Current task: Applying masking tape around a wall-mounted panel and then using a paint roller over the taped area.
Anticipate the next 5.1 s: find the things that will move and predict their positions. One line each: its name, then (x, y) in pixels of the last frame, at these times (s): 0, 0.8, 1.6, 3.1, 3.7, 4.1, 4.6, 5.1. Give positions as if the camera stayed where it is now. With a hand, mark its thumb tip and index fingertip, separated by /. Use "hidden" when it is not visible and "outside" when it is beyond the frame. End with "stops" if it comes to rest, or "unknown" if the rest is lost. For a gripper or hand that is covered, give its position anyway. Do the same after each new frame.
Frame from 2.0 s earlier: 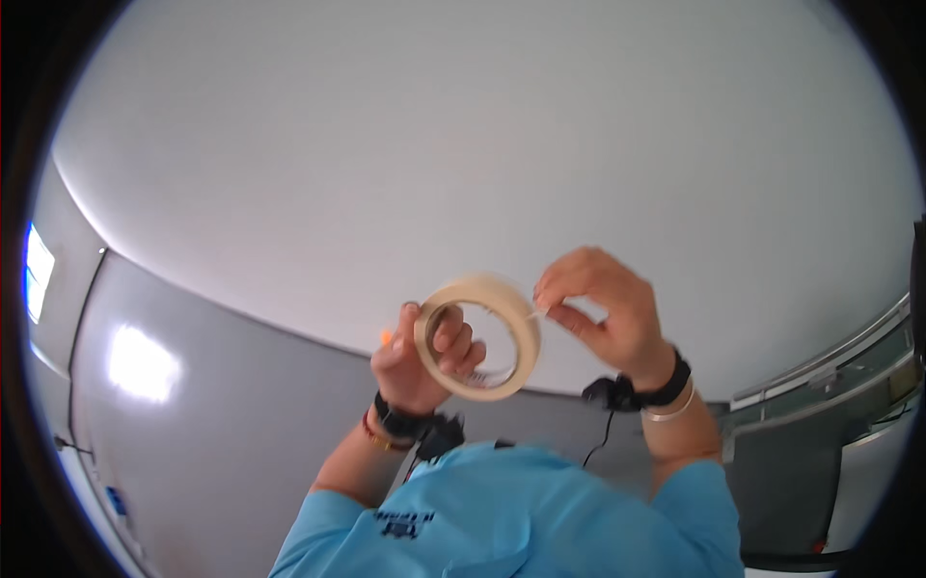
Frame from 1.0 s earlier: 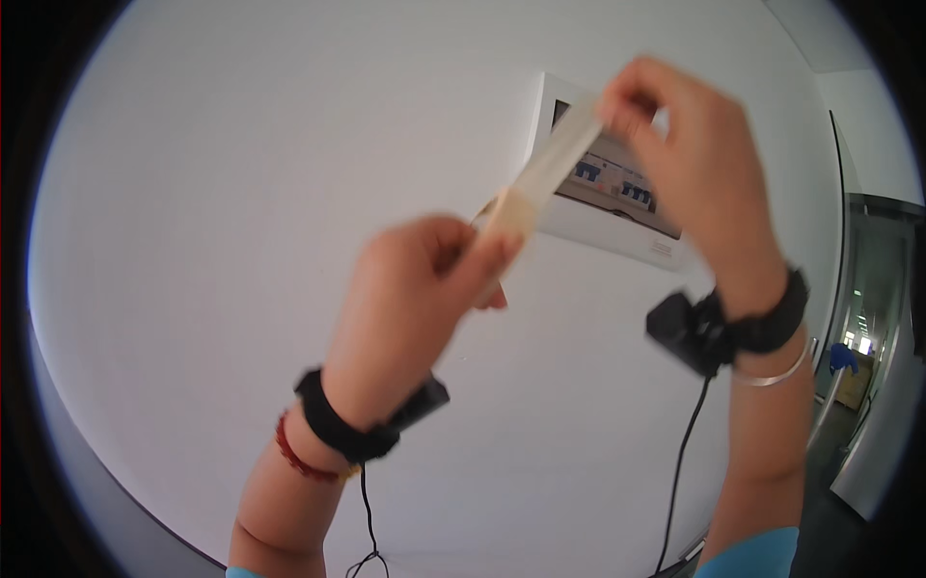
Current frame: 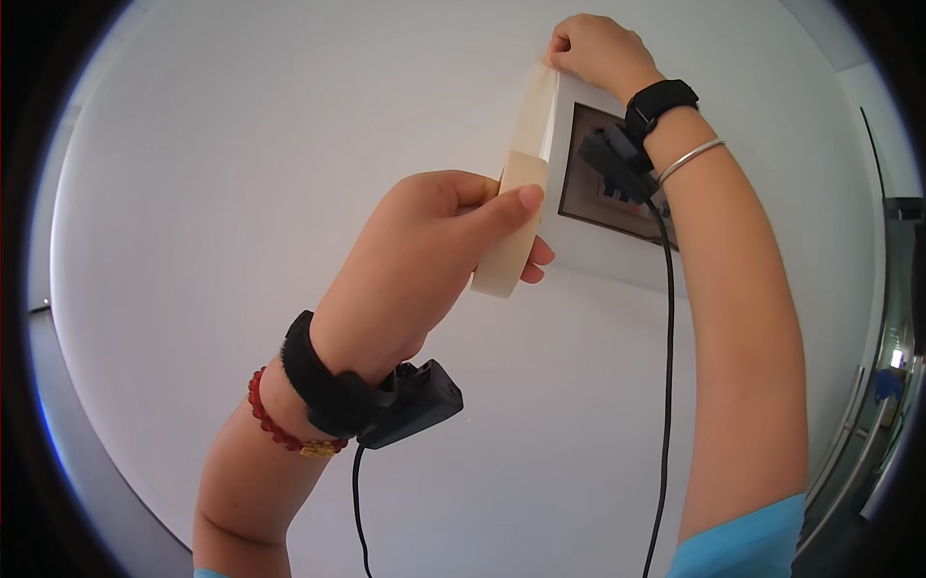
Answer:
beige masking tape roll: (511, 224) (524, 211) (546, 214) (548, 201) (569, 241) (556, 291) (533, 363) (510, 356)
left hand: (540, 183)/(533, 229) (552, 170)/(537, 217) (580, 172)/(564, 219) (581, 141)/(570, 202) (592, 216)/(571, 260) (586, 333)/(557, 344) (558, 319)/(538, 376) (534, 321)/(514, 384)
right hand: (556, 56)/(565, 54) (561, 48)/(562, 50) (564, 49)/(566, 47) (579, 57)/(567, 46) (602, 57)/(579, 47) (602, 62)/(591, 55) (598, 75)/(587, 64) (609, 80)/(576, 62)

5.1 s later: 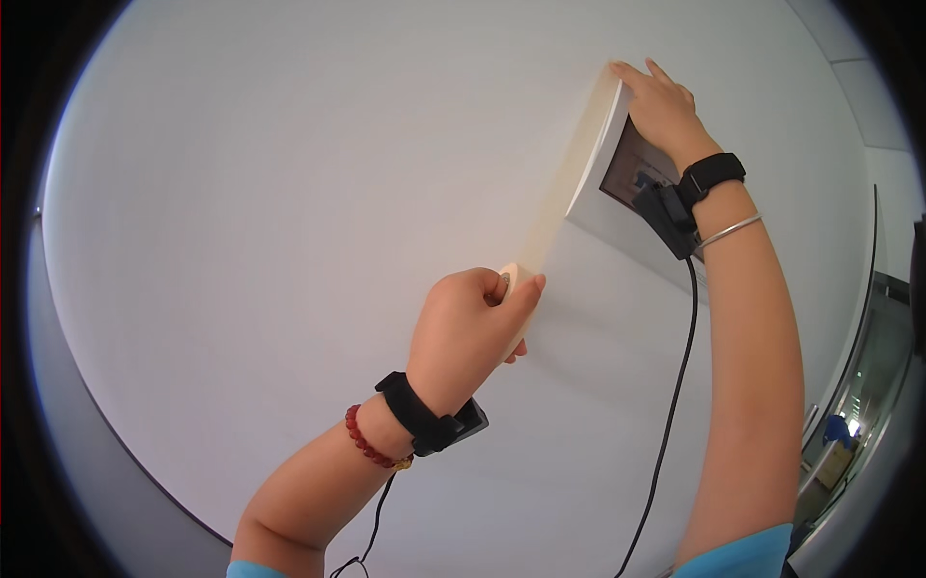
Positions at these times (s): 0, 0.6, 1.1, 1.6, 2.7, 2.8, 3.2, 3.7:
beige masking tape roll: (511, 306) (522, 324) (524, 314) (526, 318) (505, 328) (503, 328) (511, 321) (513, 323)
left hand: (536, 281)/(510, 331) (546, 291)/(519, 344) (549, 278)/(520, 327) (548, 283)/(518, 335) (545, 274)/(518, 323) (544, 275)/(517, 323) (538, 277)/(523, 310) (547, 286)/(525, 309)
right hand: (640, 95)/(615, 71) (629, 89)/(606, 68) (619, 108)/(611, 91) (612, 112)/(592, 87) (580, 203)/(565, 171) (580, 207)/(564, 175) (576, 245)/(565, 217) (578, 228)/(559, 203)

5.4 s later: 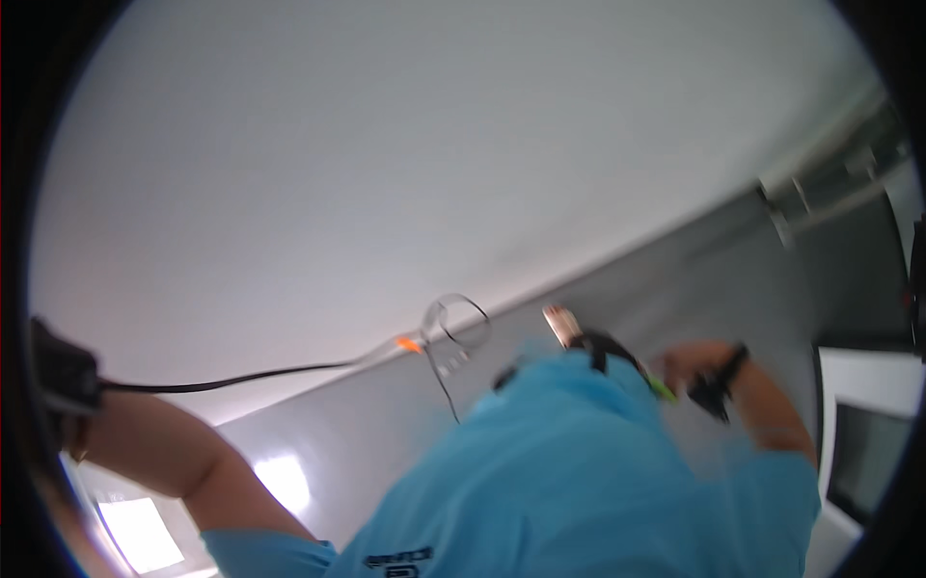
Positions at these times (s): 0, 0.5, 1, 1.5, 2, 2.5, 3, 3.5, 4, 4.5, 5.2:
green-handled scissors: (661, 387) (694, 322) hidden hidden hidden hidden hidden hidden hidden hidden hidden
right hand: (664, 395)/(657, 393) (706, 352)/(682, 328) unknown

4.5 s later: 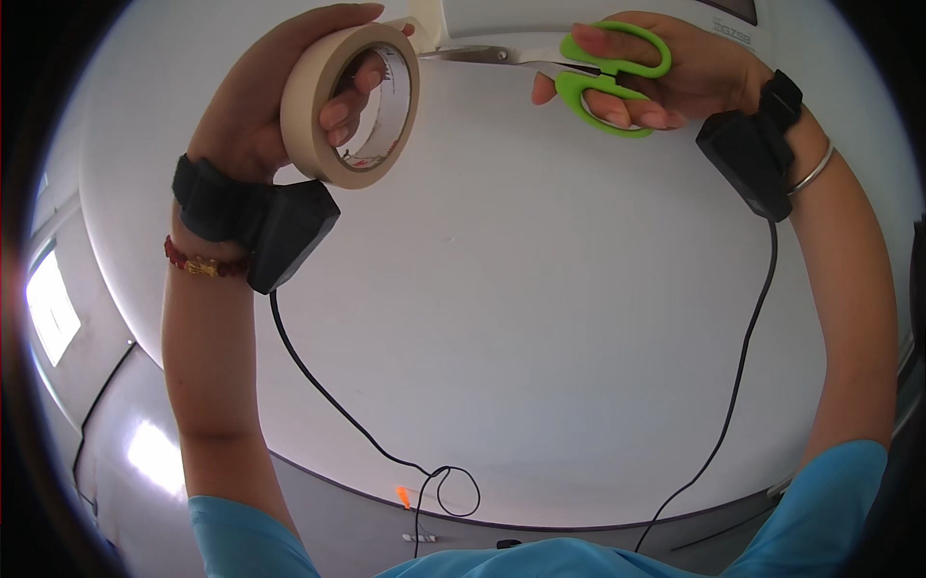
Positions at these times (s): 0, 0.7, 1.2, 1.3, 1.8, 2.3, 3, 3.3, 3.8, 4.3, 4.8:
beige masking tape roll: (350, 105) (352, 107) (348, 103) (332, 108) (335, 290) (387, 336) (378, 368) (395, 384) (370, 432) (431, 427) (407, 427)
green-handled scissors: (544, 61) (536, 50) (550, 71) (554, 82) (574, 62) (595, 44) (601, 132) (678, 494) outside outside outside
left hand: (354, 5)/(380, 45) (358, 11)/(405, 43) (348, 5)/(403, 33) (323, 16)/(383, 39) (306, 228)/(342, 230) (370, 285)/(397, 286) (379, 324)/(401, 328) (389, 355)/(405, 346) (362, 410)/(366, 381) (410, 395)/(423, 375) (390, 399)/(405, 382)
right hand: (578, 25)/(544, 96) (550, 13)/(535, 92) (553, 43)/(562, 109) (557, 70)/(572, 120) (584, 54)/(578, 100) (606, 34)/(591, 78) (609, 134)/(596, 156) (686, 500)/(697, 503) outside outside outside

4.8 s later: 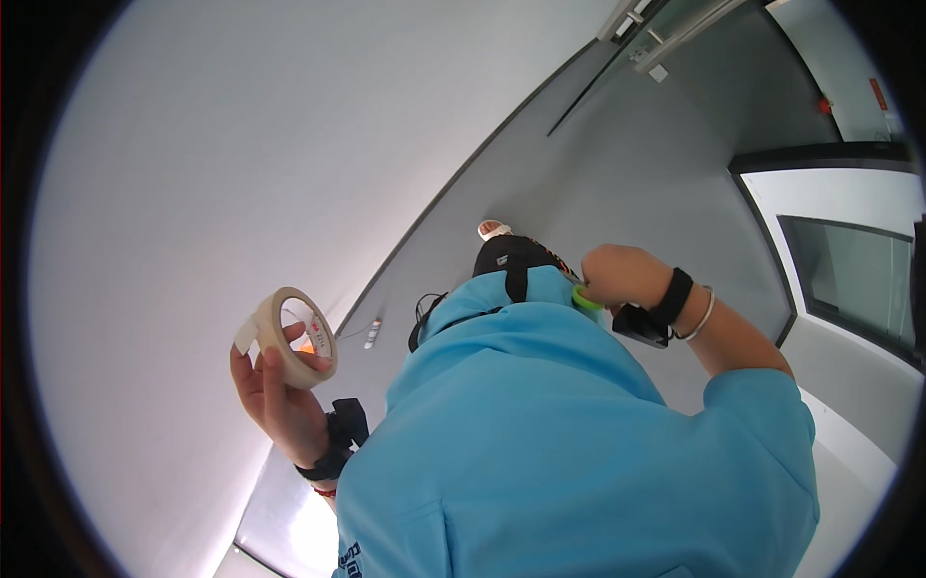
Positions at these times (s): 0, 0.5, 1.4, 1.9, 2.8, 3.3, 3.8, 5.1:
left hand: (264, 348)/(252, 319) (280, 337)/(252, 295) unknown
right hand: (581, 294)/(599, 293) (449, 276)/(430, 239) unknown

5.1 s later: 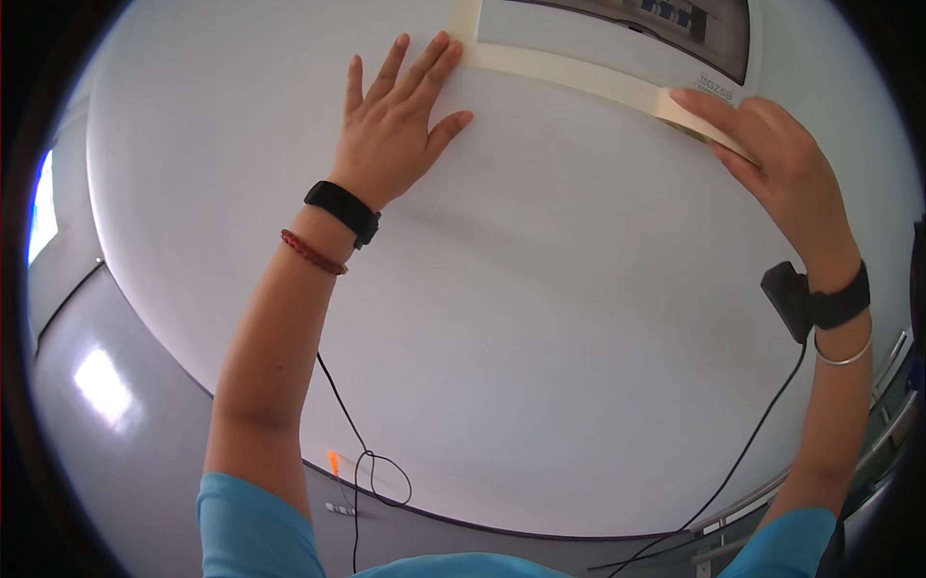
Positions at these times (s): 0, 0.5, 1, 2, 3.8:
beige masking tape roll: (709, 126) (724, 153) (753, 158) (778, 201) (681, 50)
left hand: (460, 109)/(458, 45) (464, 106)/(458, 41) (480, 109)/(462, 43) (523, 96)/(453, 19) (598, 117)/(537, 28)
right hand: (715, 151)/(682, 97) (736, 180)/(759, 108) (767, 158)/(726, 122) (793, 253)/(809, 205) (694, 61)/(650, 29)

